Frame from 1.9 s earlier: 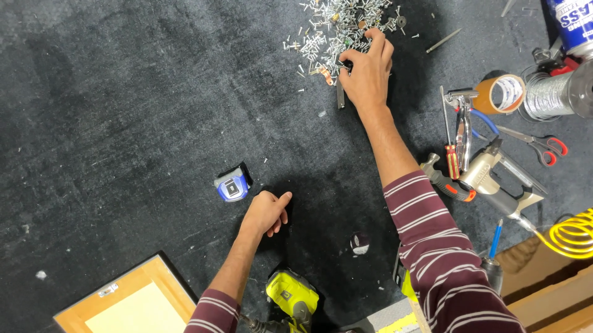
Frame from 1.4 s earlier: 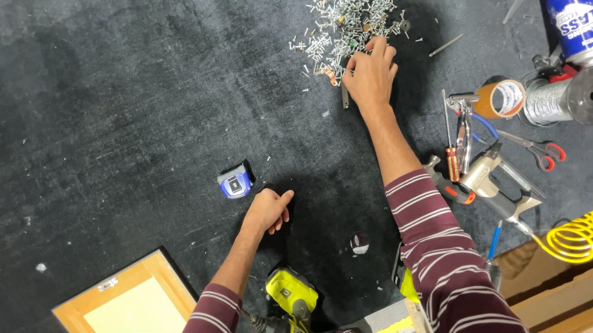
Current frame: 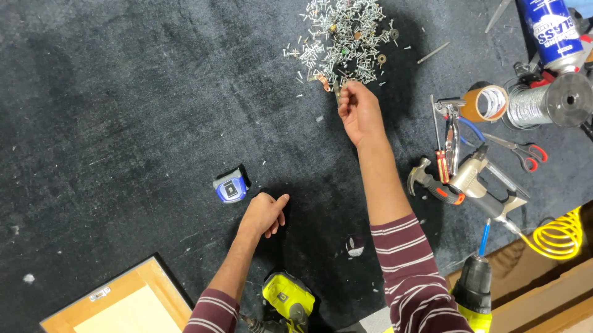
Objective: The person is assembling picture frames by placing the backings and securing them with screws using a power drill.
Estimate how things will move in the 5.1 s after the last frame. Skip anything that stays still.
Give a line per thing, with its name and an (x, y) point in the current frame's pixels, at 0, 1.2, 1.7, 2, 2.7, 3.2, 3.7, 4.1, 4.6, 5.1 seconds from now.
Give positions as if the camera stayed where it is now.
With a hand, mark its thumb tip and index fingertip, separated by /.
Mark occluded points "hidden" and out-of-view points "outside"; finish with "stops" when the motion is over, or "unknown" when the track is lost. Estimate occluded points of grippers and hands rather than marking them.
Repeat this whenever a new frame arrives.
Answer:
green impact driver with short silver bit: (289, 316) (289, 316) (289, 316) (289, 316) (289, 316) (289, 316) (289, 316) (289, 316) (289, 316) (306, 278)
small silver screws: hidden hidden hidden (335, 54) (345, 59) (343, 65) (267, 187) hidden hidden hidden
left hand: (286, 199)/(284, 223) (270, 209)/(282, 215) (271, 208)/(281, 215) (270, 208)/(281, 214) (269, 206)/(278, 214) (279, 197)/(280, 213) (266, 201)/(274, 204) (272, 206)/(285, 205) (205, 228)/(209, 257) outside
right hand: (347, 83)/(346, 89) (335, 65)/(331, 59) (333, 59)/(332, 60) (337, 53)/(335, 55) (347, 60)/(344, 63) (347, 65)/(343, 68) (269, 187)/(268, 183) (324, 111)/(324, 110) (265, 252)/(255, 244) outside/(299, 303)

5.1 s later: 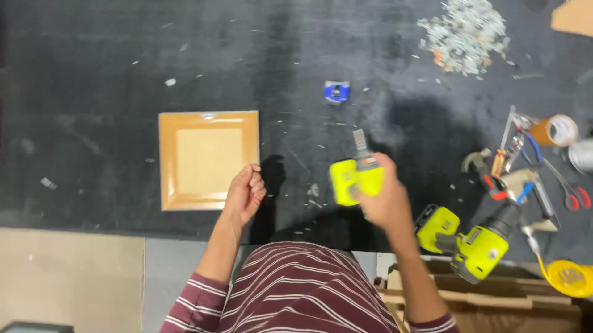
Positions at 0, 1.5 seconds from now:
green impact driver with short silver bit: (363, 176) (428, 136)
left hand: (252, 168)/(258, 169) (212, 228)/(214, 225)
right hand: (355, 192)/(377, 155) (333, 202)/(332, 193)

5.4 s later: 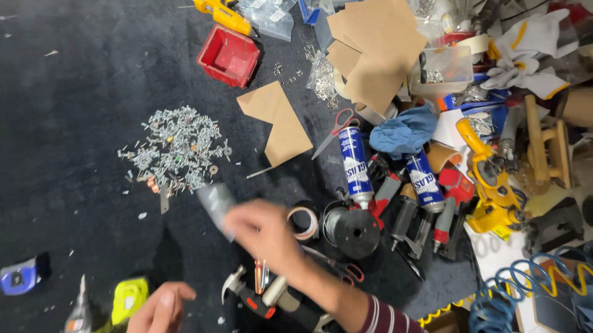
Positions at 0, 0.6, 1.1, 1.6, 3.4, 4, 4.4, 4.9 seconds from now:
small clear plastic bag: (218, 205) outside (239, 184) (283, 65) hidden hidden hidden hidden
left hand: (166, 291)/(195, 298) outside unknown
right hand: (231, 220)/(230, 223) (198, 316)/(201, 299) (294, 95)/(315, 78) (285, 101)/(285, 84) outside outside outside outside

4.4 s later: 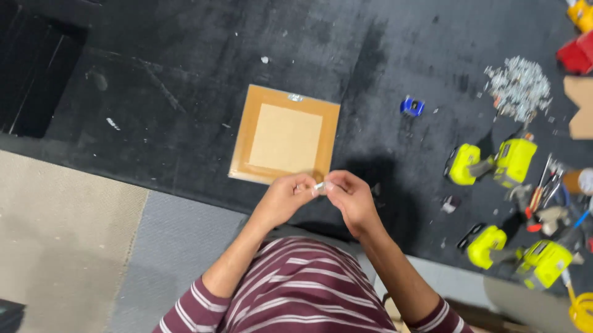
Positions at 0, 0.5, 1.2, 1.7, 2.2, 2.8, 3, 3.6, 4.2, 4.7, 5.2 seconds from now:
small metal frame hanger: (320, 187) (298, 194) (282, 177) (280, 178) stops
left hand: (316, 191)/(318, 189) (271, 193)/(277, 194) (206, 201)/(216, 201) (211, 191)/(220, 192) (211, 192)/(220, 193) (213, 193)/(222, 193) (212, 194)/(222, 193) (222, 194)/(230, 194) (231, 190)/(234, 196) (220, 184)/(221, 192) (219, 183)/(221, 191)
right hand: (326, 184)/(325, 176) (296, 195)/(296, 192) (278, 182)/(281, 172) (277, 182)/(278, 174) (276, 180)/(276, 173) (275, 179)/(274, 172) (274, 179)/(274, 172) (290, 191)/(294, 177) (278, 185)/(279, 172) stops

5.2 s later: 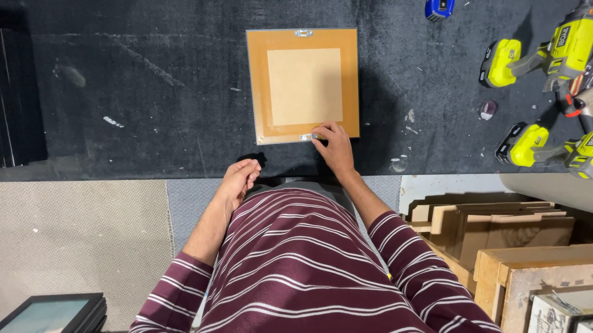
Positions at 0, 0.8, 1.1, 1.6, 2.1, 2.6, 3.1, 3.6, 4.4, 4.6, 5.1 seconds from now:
green power drill with blue bit: (577, 155) (577, 155) (577, 155) (577, 155) (580, 158) outside (443, 202) (400, 187) (384, 170) (374, 160) (354, 148)
small silver screws: hidden hidden hidden (394, 126) (420, 128) (374, 127) (338, 128) (294, 125) (297, 120) (305, 123) hidden
left hand: (256, 161)/(260, 168) (274, 164)/(276, 159) (311, 142)/(313, 139) (400, 122)/(396, 112) (424, 124)/(427, 123) (374, 120)/(378, 132) (337, 125)/(342, 132) (294, 121)/(301, 127) (297, 118)/(303, 117) (300, 126)/(310, 120) (309, 142)/(329, 137)
right hand: (312, 142)/(311, 134) (361, 144)/(365, 130) (470, 131)/(490, 128) (486, 114)/(507, 106) (531, 140)/(546, 156) (558, 177)/(560, 184) (439, 197)/(448, 188) (382, 182)/(386, 182) (367, 175)/(376, 171) (361, 176)/(374, 171) (352, 170)/(375, 162)

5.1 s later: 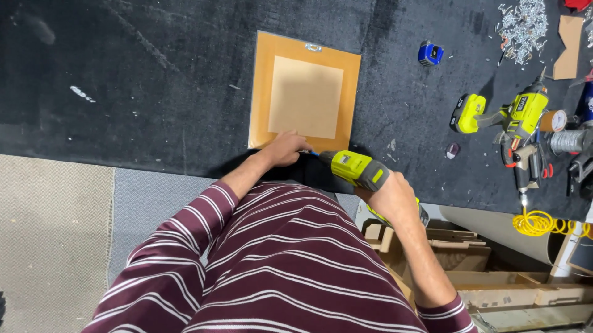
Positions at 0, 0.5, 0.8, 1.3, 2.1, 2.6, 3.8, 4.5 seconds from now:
green power drill with blue bit: (357, 169) (353, 163) (352, 162) (350, 162) (345, 162) (344, 161) (337, 161) (382, 160)
left hand: (296, 152)/(317, 151) (299, 153)/(316, 152) (301, 154)/(315, 152) (301, 152)/(314, 149) (302, 151)/(301, 146) stops
right hand: (351, 190)/(370, 184) (351, 187)/(366, 182) (362, 187)/(366, 179) (358, 186)/(362, 182) (344, 187)/(356, 183) (347, 188)/(356, 185) (344, 186)/(349, 184) (378, 183)/(383, 176)

